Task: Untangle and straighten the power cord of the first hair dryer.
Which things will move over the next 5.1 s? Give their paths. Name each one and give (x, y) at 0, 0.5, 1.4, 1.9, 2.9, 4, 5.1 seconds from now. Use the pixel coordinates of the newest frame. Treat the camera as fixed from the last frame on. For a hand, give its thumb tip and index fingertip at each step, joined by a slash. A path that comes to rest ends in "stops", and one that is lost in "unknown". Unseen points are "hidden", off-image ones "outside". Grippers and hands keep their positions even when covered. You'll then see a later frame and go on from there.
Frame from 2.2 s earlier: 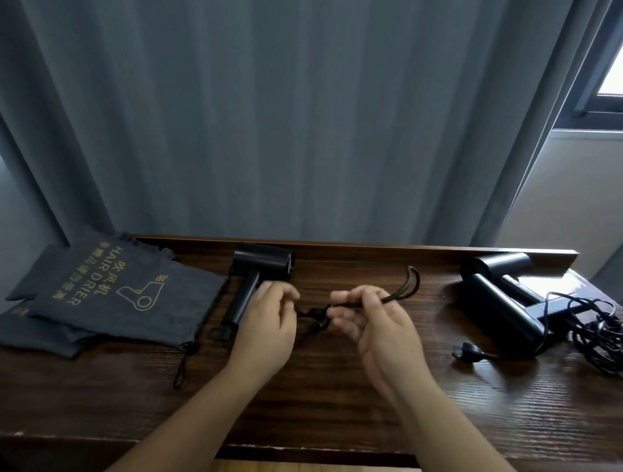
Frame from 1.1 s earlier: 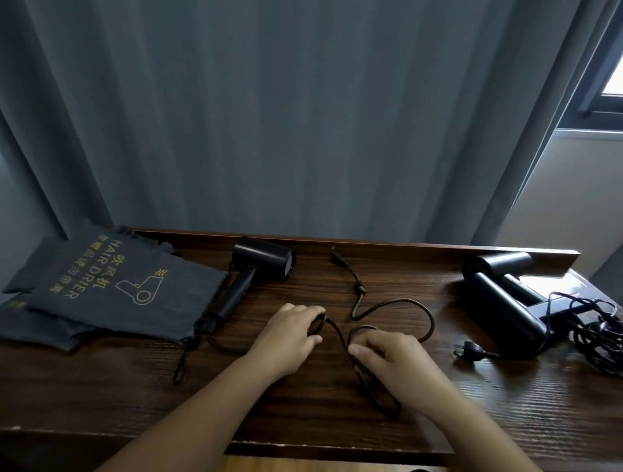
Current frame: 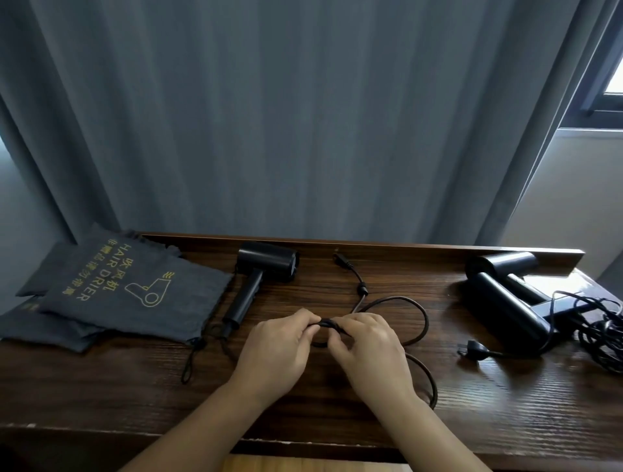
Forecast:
black power cord with plug: (336, 326) (332, 328) (331, 329) (340, 325) (320, 332) (366, 330) (343, 337)
left hand: (317, 325)/(324, 317) (315, 340)/(319, 323) (316, 333)/(318, 322) (304, 328)/(314, 282) (273, 296)/(272, 333) (360, 350)/(362, 329) (319, 299)/(328, 315)
right hand: (330, 330)/(329, 318) (331, 331)/(328, 336) (333, 332)/(321, 335) (336, 323)/(325, 326) (328, 346)/(333, 321) (364, 362)/(368, 352) (397, 317)/(383, 322)

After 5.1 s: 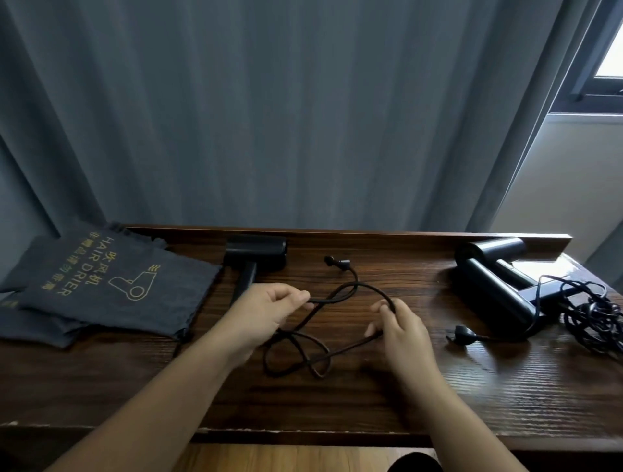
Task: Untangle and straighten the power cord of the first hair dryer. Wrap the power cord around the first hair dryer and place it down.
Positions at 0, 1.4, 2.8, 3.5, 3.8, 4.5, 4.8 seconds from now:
black power cord with plug: (331, 326) (320, 338) (344, 302) (354, 318) (347, 295) (355, 280) (334, 302)
left hand: (306, 288)/(315, 304) (262, 314)/(267, 308) (258, 243)/(256, 251) (278, 286)/(274, 273) (269, 292)/(266, 273) (259, 292)/(258, 269) (243, 290)/(224, 271)
right hand: (385, 305)/(371, 310) (343, 363)/(333, 352) (377, 334)/(360, 300) (385, 217)/(368, 228) (375, 188)/(357, 184) (312, 319)/(305, 294) (311, 349)/(310, 347)

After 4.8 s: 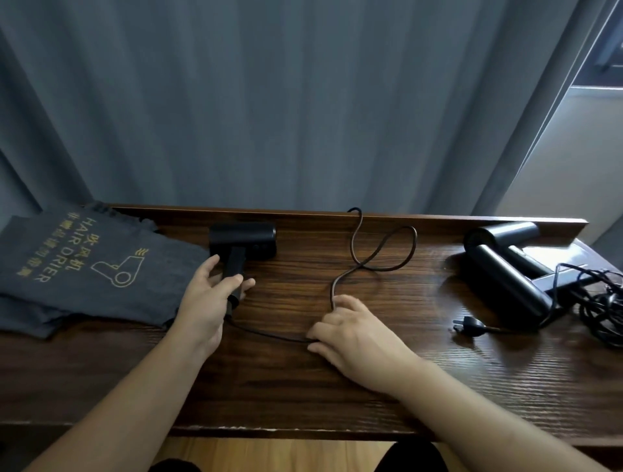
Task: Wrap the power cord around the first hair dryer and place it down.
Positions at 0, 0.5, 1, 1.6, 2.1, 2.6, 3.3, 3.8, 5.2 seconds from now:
black folding hair dryer: (240, 248) (234, 262) (243, 267) (245, 262) (248, 264) (246, 267) (245, 270) (245, 270) (249, 296)
black power cord with plug: (336, 292) (339, 299) (332, 297) (328, 288) (331, 284) (337, 281) (339, 272) (358, 260) (411, 273)
left hand: (237, 277)/(216, 256) (233, 280)/(241, 281) (248, 295)/(257, 303) (251, 295)/(259, 297) (254, 298)/(259, 293) (252, 300)/(255, 297) (320, 309)/(323, 326) (319, 319)/(322, 300) (246, 264)/(243, 265)
right hand: (310, 342)/(310, 339) (340, 300)/(363, 302) (385, 234)/(381, 239) (365, 218)/(377, 213) (317, 227)/(312, 227) (340, 235)/(340, 255) (368, 230)/(359, 222) (370, 204)/(356, 181) (319, 328)/(310, 300)

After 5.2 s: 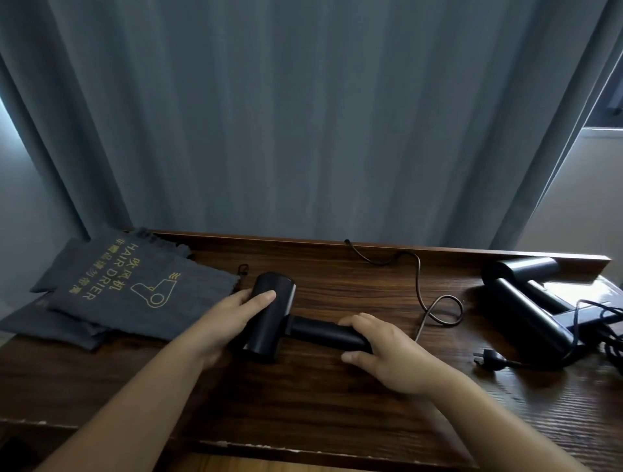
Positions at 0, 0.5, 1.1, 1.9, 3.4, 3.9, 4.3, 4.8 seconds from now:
black folding hair dryer: (277, 319) (282, 316) (286, 332) (289, 338) (299, 293) (306, 348) (288, 308) (274, 295)
black power cord with plug: (426, 304) (426, 304) (426, 304) (426, 304) (336, 322) (355, 311) (361, 300) (331, 361)
left hand: (276, 289)/(271, 290) (282, 290)/(276, 278) (291, 305)/(292, 285) (289, 310)/(295, 315) (305, 308)/(281, 252) (299, 346)/(309, 297) (274, 291)/(300, 287) (260, 274)/(264, 275)
right hand: (342, 353)/(333, 325) (329, 356)/(346, 341) (347, 359)/(351, 349) (343, 332)/(341, 273) (340, 326)/(322, 300) (357, 305)/(371, 299) (362, 313)/(358, 314) (335, 376)/(342, 387)

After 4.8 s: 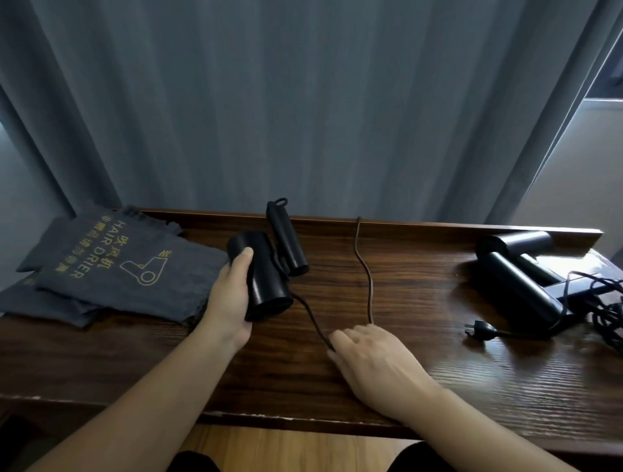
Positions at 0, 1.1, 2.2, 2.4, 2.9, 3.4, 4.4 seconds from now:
black folding hair dryer: (266, 270) (295, 293) (307, 311) (305, 325) (279, 251) (276, 257) (295, 319)
black power cord with plug: (323, 333) (374, 255) (348, 285) (354, 284) (340, 275) (314, 312) (347, 288)
left hand: (251, 249)/(256, 250) (280, 270)/(308, 266) (305, 319)/(308, 263) (300, 321)/(311, 274) (256, 229)/(285, 228) (289, 258)/(259, 225) (292, 307)/(310, 273)
right hand: (328, 348)/(335, 358) (363, 275)/(361, 284) (363, 263)/(362, 262) (367, 265)/(369, 261) (349, 285)/(350, 299) (325, 323)/(313, 316) (373, 261)/(371, 259)

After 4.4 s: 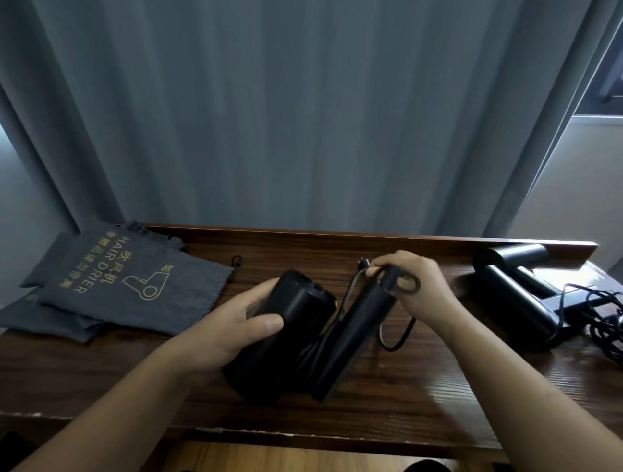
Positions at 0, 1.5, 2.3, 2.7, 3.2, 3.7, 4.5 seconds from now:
black folding hair dryer: (295, 334) (307, 333) (291, 266) (288, 281) (310, 331) (304, 366) (298, 289)
black power cord with plug: (346, 302) (362, 308) (320, 281) (310, 313) (344, 330) (340, 362) (322, 294)
left hand: (293, 322)/(309, 288) (308, 344)/(316, 281) (282, 247)/(285, 238) (298, 283)/(274, 245) (314, 335)/(318, 283) (306, 346)/(325, 325) (296, 278)/(276, 261)
right hand: (371, 275)/(369, 274) (373, 295)/(377, 284) (332, 320)/(331, 338) (330, 345)/(320, 340) (357, 312)/(351, 310) (367, 328)/(351, 326) (340, 316)/(332, 299)

